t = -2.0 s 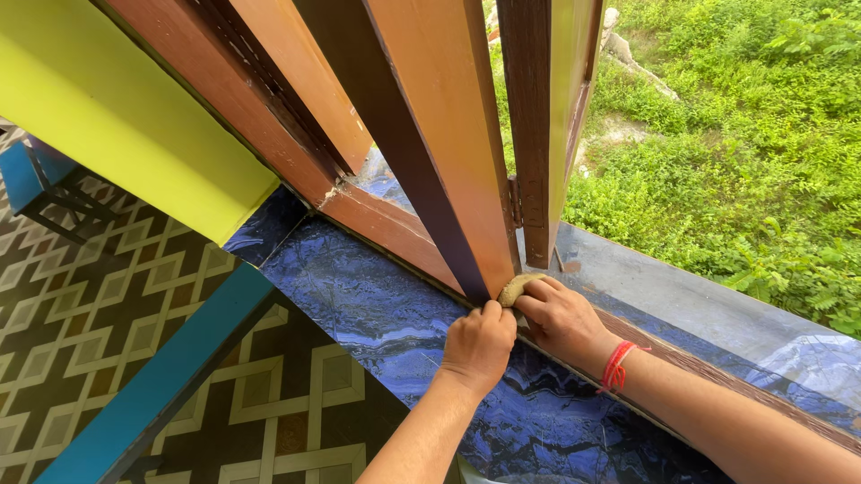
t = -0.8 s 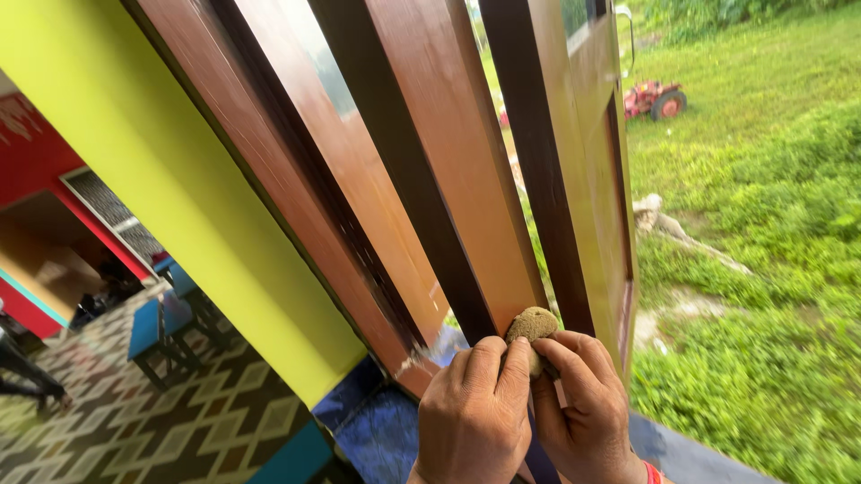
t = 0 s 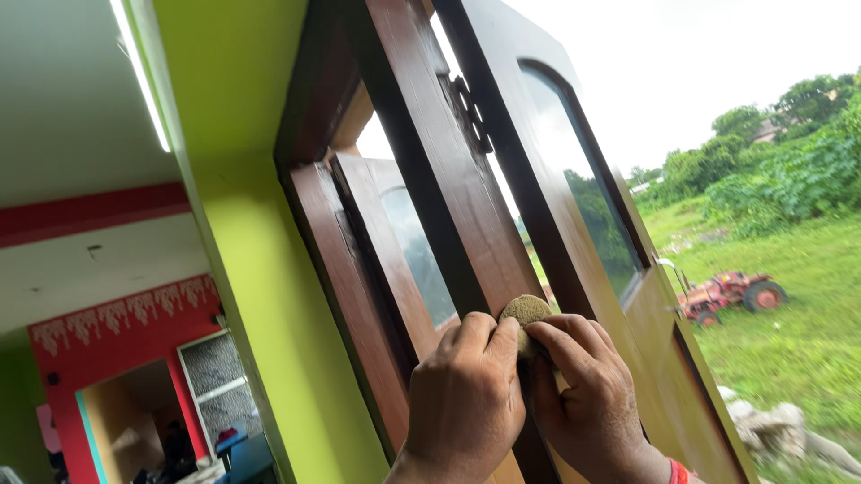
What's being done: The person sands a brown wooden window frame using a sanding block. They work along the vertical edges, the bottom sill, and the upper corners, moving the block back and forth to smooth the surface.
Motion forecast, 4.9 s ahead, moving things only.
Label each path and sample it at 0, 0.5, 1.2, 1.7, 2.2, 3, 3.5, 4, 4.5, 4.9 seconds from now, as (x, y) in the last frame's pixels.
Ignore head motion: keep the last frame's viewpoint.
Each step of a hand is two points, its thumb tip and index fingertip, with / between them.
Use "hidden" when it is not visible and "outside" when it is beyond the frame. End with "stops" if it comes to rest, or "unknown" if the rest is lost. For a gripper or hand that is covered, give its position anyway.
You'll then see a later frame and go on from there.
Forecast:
tan sanding sponge: (525, 317) (480, 175) (451, 33) outside (431, 6) (443, 175) (500, 320) outside outside outside
left hand: (509, 351)/(510, 318) (454, 196)/(459, 182) (430, 55)/(428, 56) outside (411, 29)/(417, 30) (427, 194)/(432, 191) (492, 355)/(484, 361) outside outside outside
right hand: (534, 362)/(529, 326) (487, 215)/(478, 188) (454, 55)/(446, 56) outside (434, 33)/(427, 27) (464, 202)/(448, 185) (529, 356)/(509, 331) outside outside outside

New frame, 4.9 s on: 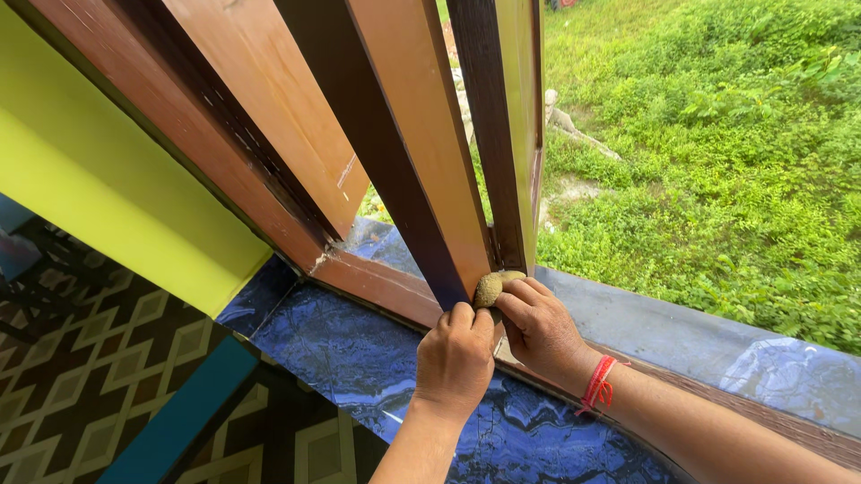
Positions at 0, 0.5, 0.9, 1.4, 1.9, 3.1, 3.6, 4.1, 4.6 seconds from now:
tan sanding sponge: (494, 288) (525, 337) (528, 336) (578, 347) (630, 375) outside outside outside outside
left hand: (494, 326)/(483, 326) (511, 369)/(513, 373) (520, 367)/(519, 373) (577, 379)/(576, 379) (616, 403)/(617, 403) outside outside outside outside
right hand: (505, 318)/(491, 300) (528, 372)/(519, 350) (535, 365)/(527, 356) (589, 382)/(586, 370) (639, 419)/(628, 390) outside outside outside outside

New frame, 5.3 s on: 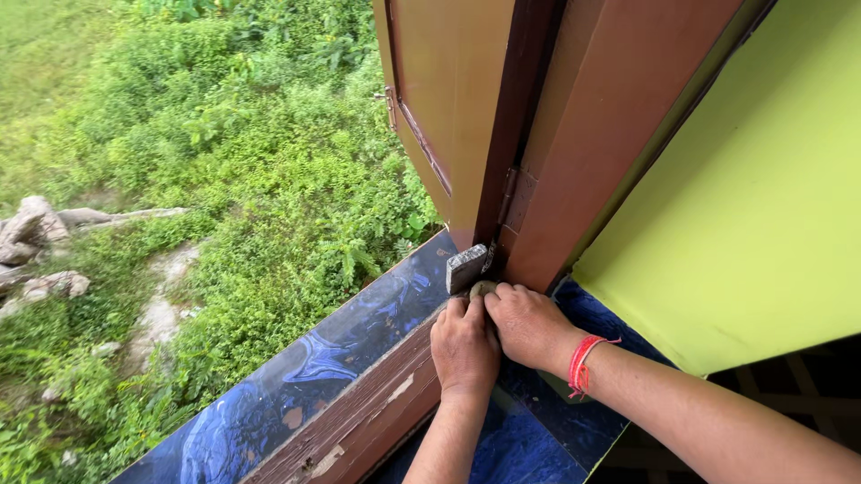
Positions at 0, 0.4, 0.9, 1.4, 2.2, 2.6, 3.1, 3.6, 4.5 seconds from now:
tan sanding sponge: (483, 290) (486, 286) (512, 265) (513, 282) (467, 225) (461, 195) (465, 240) hidden hidden
left hand: (485, 318)/(482, 300) (488, 311)/(487, 301) (513, 304)/(504, 277) (532, 313)/(512, 295) (491, 268)/(474, 246) (480, 235)/(460, 207) (471, 269)/(472, 265) (478, 275)/(475, 268) (468, 294)/(462, 288)
right hand: (497, 320)/(495, 311) (503, 314)/(498, 304) (516, 316)/(512, 285) (521, 323)/(504, 284) (499, 267)/(479, 228) (481, 237)/(453, 197) (473, 270)/(460, 241) (478, 268)/(477, 257) (474, 278)/(479, 261)

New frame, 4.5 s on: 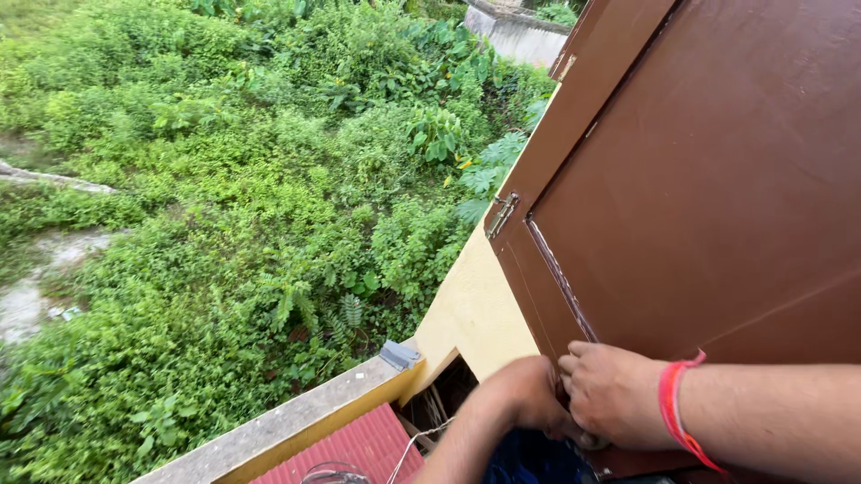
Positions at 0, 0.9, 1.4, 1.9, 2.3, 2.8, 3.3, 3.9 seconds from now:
tan sanding sponge: hidden (520, 332) (512, 319) (519, 320) (523, 323) (520, 315) (509, 283) (515, 273)
left hand: (583, 446)/(565, 429) (539, 366)/(534, 367) (536, 354)/(529, 341) (551, 358)/(539, 342) (546, 354)/(549, 345) (531, 354)/(539, 352) (537, 356)/(516, 309) (551, 335)/(508, 288)
right hand: (599, 425)/(603, 399) (551, 351)/(551, 334) (540, 332)/(537, 318) (544, 331)/(547, 318) (556, 337)/(552, 325) (542, 343)/(542, 330) (539, 310)/(535, 298) (537, 302)/(528, 289)

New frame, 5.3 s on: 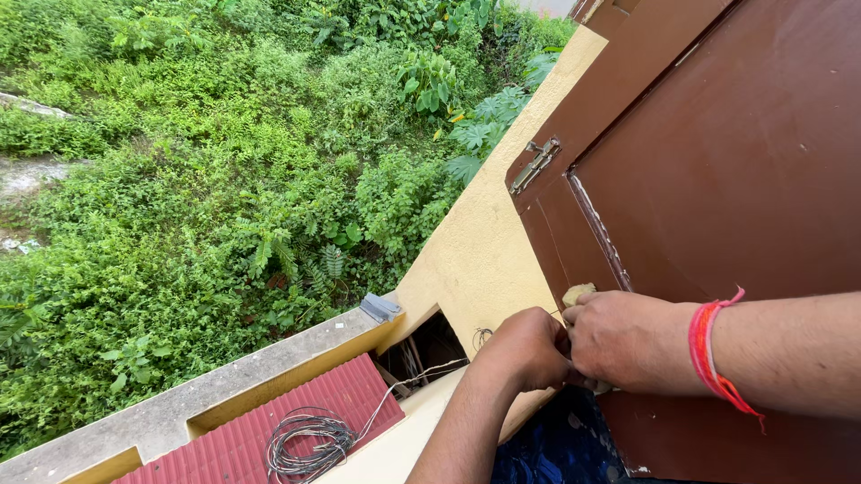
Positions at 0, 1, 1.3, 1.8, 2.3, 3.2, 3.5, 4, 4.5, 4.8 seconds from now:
tan sanding sponge: (579, 298) (609, 369) (588, 317) (591, 316) (606, 299) (618, 264) (567, 221) (565, 235) (640, 292) (692, 332)
left hand: (588, 390)/(565, 370) (618, 472)/(589, 452) (592, 405)/(575, 391) (597, 405)/(576, 389) (616, 376)/(602, 381) (626, 344)/(612, 346) (598, 323)/(563, 261) (582, 307)/(561, 267) (604, 400)/(613, 379) (637, 430)/(646, 411)
right hand: (611, 373)/(622, 364) (646, 461)/(664, 446) (622, 394)/(632, 380) (620, 394)/(633, 375) (641, 376)/(646, 355) (638, 343)/(646, 332) (577, 253)/(575, 242) (581, 266)/(579, 247) (632, 411)/(645, 387) (696, 439)/(716, 414)

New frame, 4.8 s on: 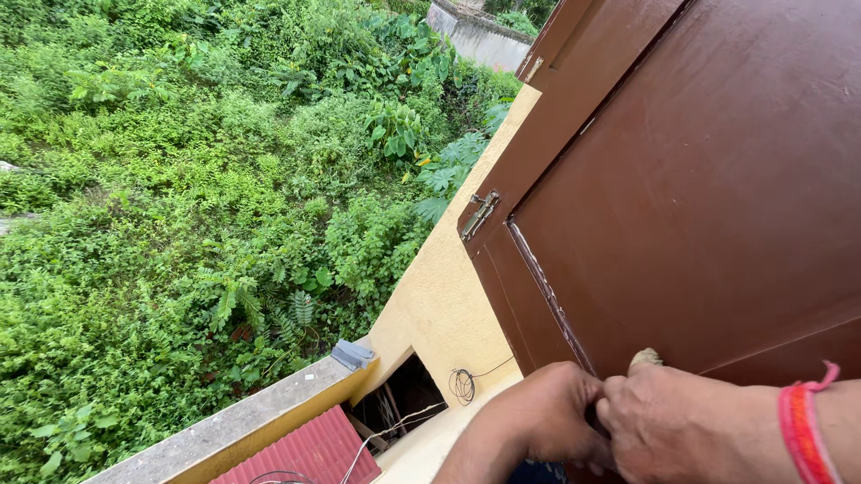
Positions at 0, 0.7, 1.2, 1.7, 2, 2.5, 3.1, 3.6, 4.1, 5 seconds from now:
tan sanding sponge: (644, 363) (588, 395) (617, 355) (559, 277) (565, 344) (510, 248) (490, 295) (494, 244) (524, 304) (516, 346)
left hand: (602, 467)/(610, 446) (546, 462)/(556, 450) (579, 429)/(577, 426) (517, 338)/(515, 337) (520, 418)/(525, 396) (489, 341)/(503, 317) (507, 362)/(506, 311) (500, 358)/(492, 301) (508, 392)/(529, 389) (513, 354)/(507, 349)
right hand: (659, 471)/(674, 444) (602, 478)/(596, 456) (647, 449)/(640, 425) (528, 343)/(527, 323) (564, 417)/(563, 400) (508, 312)/(513, 297) (504, 310)/(511, 295) (501, 307)/(508, 289) (539, 386)/(535, 366) (512, 349)/(514, 328)

